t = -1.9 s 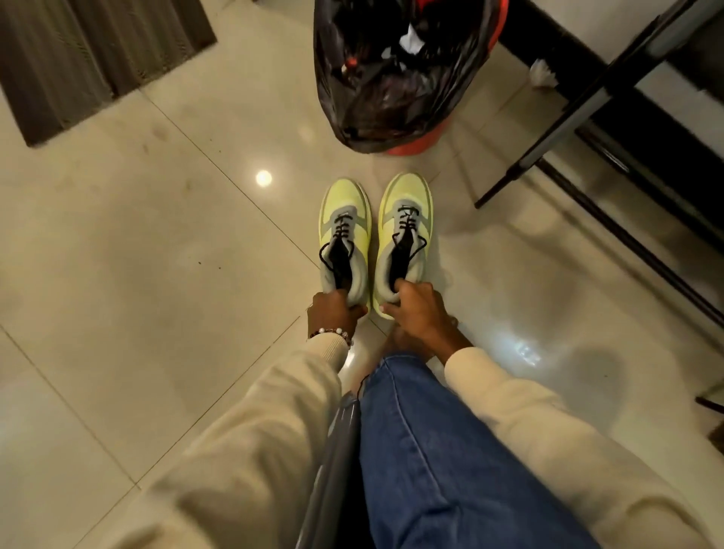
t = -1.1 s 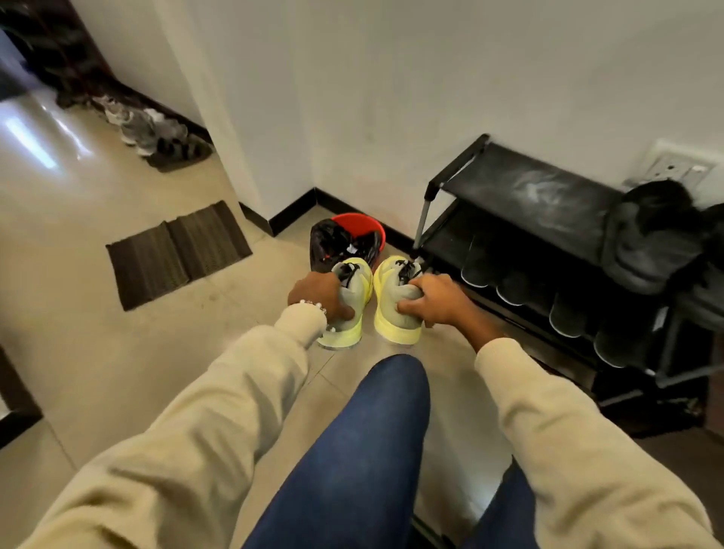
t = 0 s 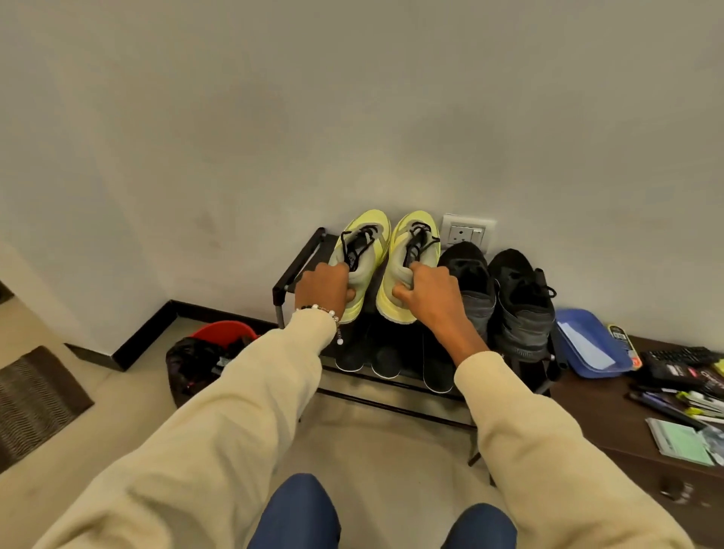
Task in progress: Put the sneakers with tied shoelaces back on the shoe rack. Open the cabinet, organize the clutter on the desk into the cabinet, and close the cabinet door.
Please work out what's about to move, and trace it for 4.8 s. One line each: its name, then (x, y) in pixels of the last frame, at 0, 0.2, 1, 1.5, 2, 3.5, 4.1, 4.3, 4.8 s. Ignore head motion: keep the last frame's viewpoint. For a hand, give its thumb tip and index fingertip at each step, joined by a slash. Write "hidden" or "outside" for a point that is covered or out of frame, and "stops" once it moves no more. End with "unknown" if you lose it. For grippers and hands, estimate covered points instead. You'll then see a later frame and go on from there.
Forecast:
yellow and grey sneaker: (360, 258) (361, 263) (365, 267) (373, 241) (373, 241) hidden hidden hidden hidden
yellow and grey sneaker: (409, 260) (407, 268) (407, 277) (402, 266) (402, 266) hidden hidden hidden hidden
brown cabinet door with latch: (633, 492) (633, 492) (633, 492) (633, 492) (633, 492) (633, 492) (599, 480) (612, 496) (633, 544)
left hand: (350, 286)/(339, 277) (357, 285)/(345, 277) (369, 294)/(352, 265) (412, 261)/(412, 249) (501, 198)/(506, 185) outside/(707, 499) (683, 496)/(682, 513) (694, 508)/(697, 536) outside
right hand: (397, 285)/(412, 281) (395, 286)/(410, 280) (397, 295)/(415, 276) (458, 253)/(459, 253) (557, 195)/(554, 193) outside (688, 506)/(691, 512) (714, 515)/(723, 501) outside

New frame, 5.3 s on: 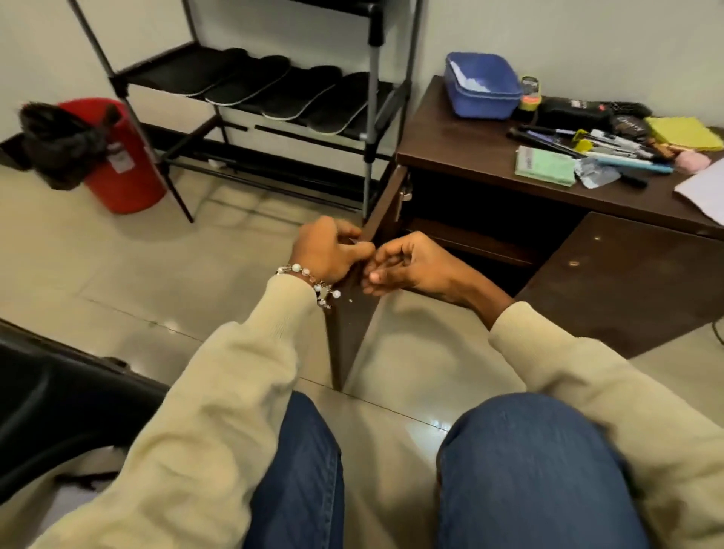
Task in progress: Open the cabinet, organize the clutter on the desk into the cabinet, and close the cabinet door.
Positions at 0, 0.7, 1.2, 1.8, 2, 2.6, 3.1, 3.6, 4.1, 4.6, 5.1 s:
brown cabinet door with latch: (362, 289) (356, 264) stops
plain brown cabinet door: (622, 289) (654, 281) (658, 305) (661, 283) (656, 283) (712, 371) outside outside stops
silver blister pack: (596, 173) (596, 173) (596, 173) (596, 173) (596, 173) (596, 173) (596, 173) (596, 173) (596, 173) (589, 173) (616, 174)
left hand: (371, 242)/(364, 232) (487, 247)/(490, 239) (536, 295)/(542, 285) (548, 271)/(547, 232) (556, 276)/(549, 227) (665, 383)/(676, 390) outside (669, 338)/(696, 345) (529, 162)/(522, 156) (581, 171)/(516, 159) (549, 182)/(507, 142)
right hand: (375, 284)/(366, 275) (544, 257)/(538, 231) (570, 286)/(572, 284) (643, 301)/(643, 300) (628, 298)/(626, 295) (723, 341)/outside outside outside (609, 179)/(617, 179) (587, 171)/(609, 168) (620, 186)/(629, 180)

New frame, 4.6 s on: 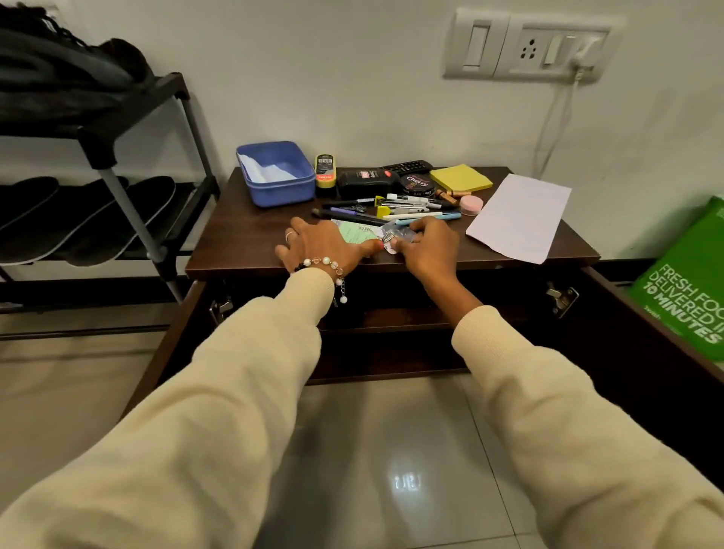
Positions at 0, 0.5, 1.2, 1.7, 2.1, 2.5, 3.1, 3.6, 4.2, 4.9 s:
small green box: (354, 233) (326, 251) (294, 310) (279, 298) (272, 300) stops
silver blister pack: (395, 237) (405, 243) (336, 306) (318, 293) stops
long black stick: (351, 218) (351, 218) (351, 218) (351, 218) (351, 218) (351, 218) (391, 232) (356, 250) (304, 439) hidden
light blue pen: (430, 218) (430, 218) (430, 218) (430, 218) (430, 218) (430, 218) (457, 232) (455, 251) (361, 423) (314, 362)
left hand: (382, 241)/(328, 238) (343, 271)/(298, 233) (296, 324)/(273, 303) (266, 310)/(268, 302) (270, 313)/(270, 304) (361, 229)/(361, 255) (387, 217)/(365, 220) (355, 235)/(358, 245) (308, 439)/(308, 446) (292, 363)/(285, 360)
right hand: (392, 236)/(411, 228) (415, 251)/(419, 244) (351, 306)/(350, 304) (336, 296)/(343, 281) (340, 306)/(337, 299) (418, 250)/(419, 268) (439, 238)/(462, 224) (444, 252)/(439, 249) (363, 422)/(358, 424) (312, 355)/(320, 357)

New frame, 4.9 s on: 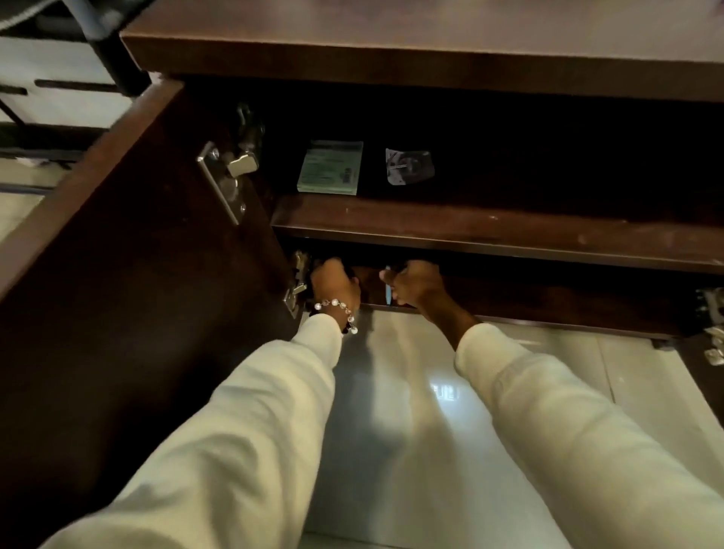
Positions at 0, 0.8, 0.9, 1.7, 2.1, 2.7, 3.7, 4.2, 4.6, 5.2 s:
light blue pen: (388, 288) (362, 280) (359, 279) (364, 275) stops
purple-capped pen: outside outside outside outside outside outside outside (359, 368) (375, 275) hidden
white pen with dark blue cap: outside outside outside outside outside outside outside (480, 338) (438, 295) (392, 271)
left hand: (352, 278)/(342, 272) (335, 282)/(334, 281) (332, 284)/(334, 281) (367, 286)/(364, 286) outside/(523, 37) outside outside (358, 371)/(372, 381) (376, 278)/(360, 288) (366, 272)/(354, 266)
right hand: (381, 272)/(391, 276) (369, 301)/(364, 279) (367, 294)/(362, 275) (432, 279)/(412, 276) (623, 91)/(612, 110) outside outside (505, 370)/(491, 365) (428, 310)/(437, 305) (387, 276)/(398, 280)

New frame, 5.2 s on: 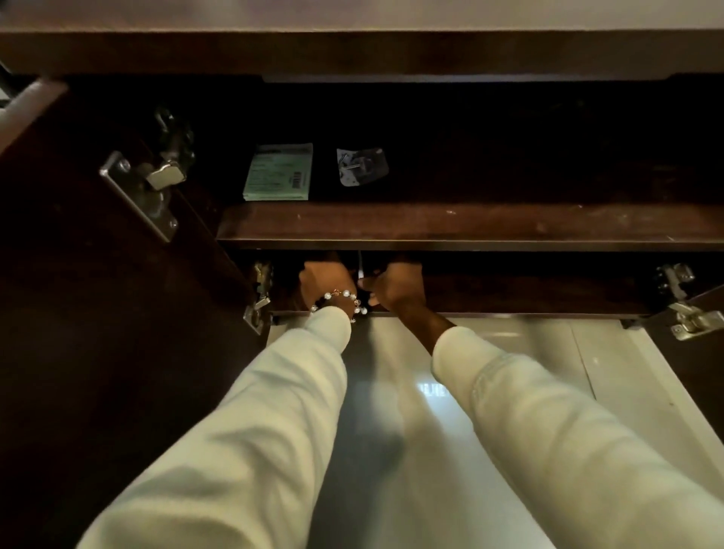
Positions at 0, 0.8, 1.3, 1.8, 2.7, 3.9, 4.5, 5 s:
yellow and silver utility knife: outside outside outside outside (514, 324) hidden hidden hidden
white marker with black cap: outside outside outside outside (656, 320) (423, 276) hidden hidden
left hand: (335, 279)/(322, 273) (439, 247)/(417, 277) outside outside (479, 360)/(461, 324) (409, 265)/(379, 283) (612, 128)/(595, 136) outside
right hand: (356, 281)/(368, 284) (517, 226)/(510, 242) outside outside (640, 375)/(617, 336) (420, 273)/(432, 279) outside outside

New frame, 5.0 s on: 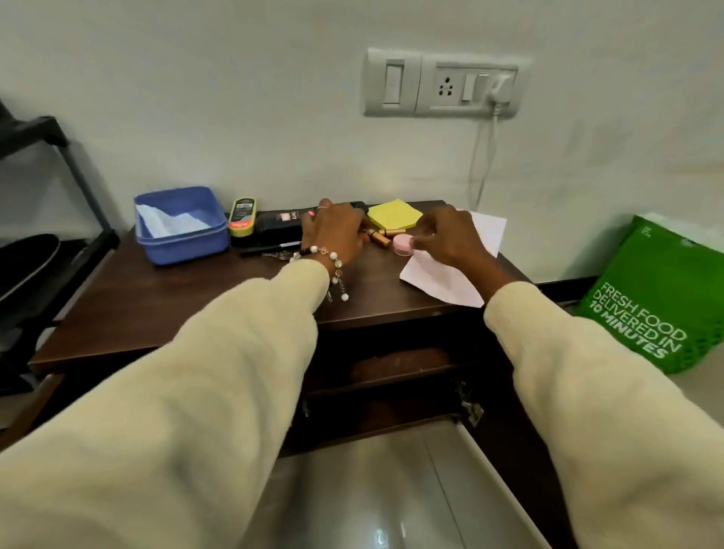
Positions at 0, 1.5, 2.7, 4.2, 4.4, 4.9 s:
small round pink container: (404, 243) (380, 436) (350, 397) stops
copper and black battery: (380, 239) (320, 425) hidden (330, 408) stops
copper and black battery: (394, 231) (394, 231) hidden (387, 236) (387, 240) (407, 258)
round black shoe polish tin: (347, 226) (347, 226) hidden (359, 228) (356, 231) (357, 261)
left hand: (362, 230)/(367, 220) (322, 425)/(324, 415) (326, 414)/(323, 404) (371, 237)/(345, 227) (370, 239)/(341, 219) (380, 280)/(354, 228)
right hand: (410, 242)/(421, 233) (372, 452)/(371, 421) (365, 412)/(365, 398) (395, 232)/(383, 227) (392, 233)/(387, 226) (409, 262)/(400, 251)

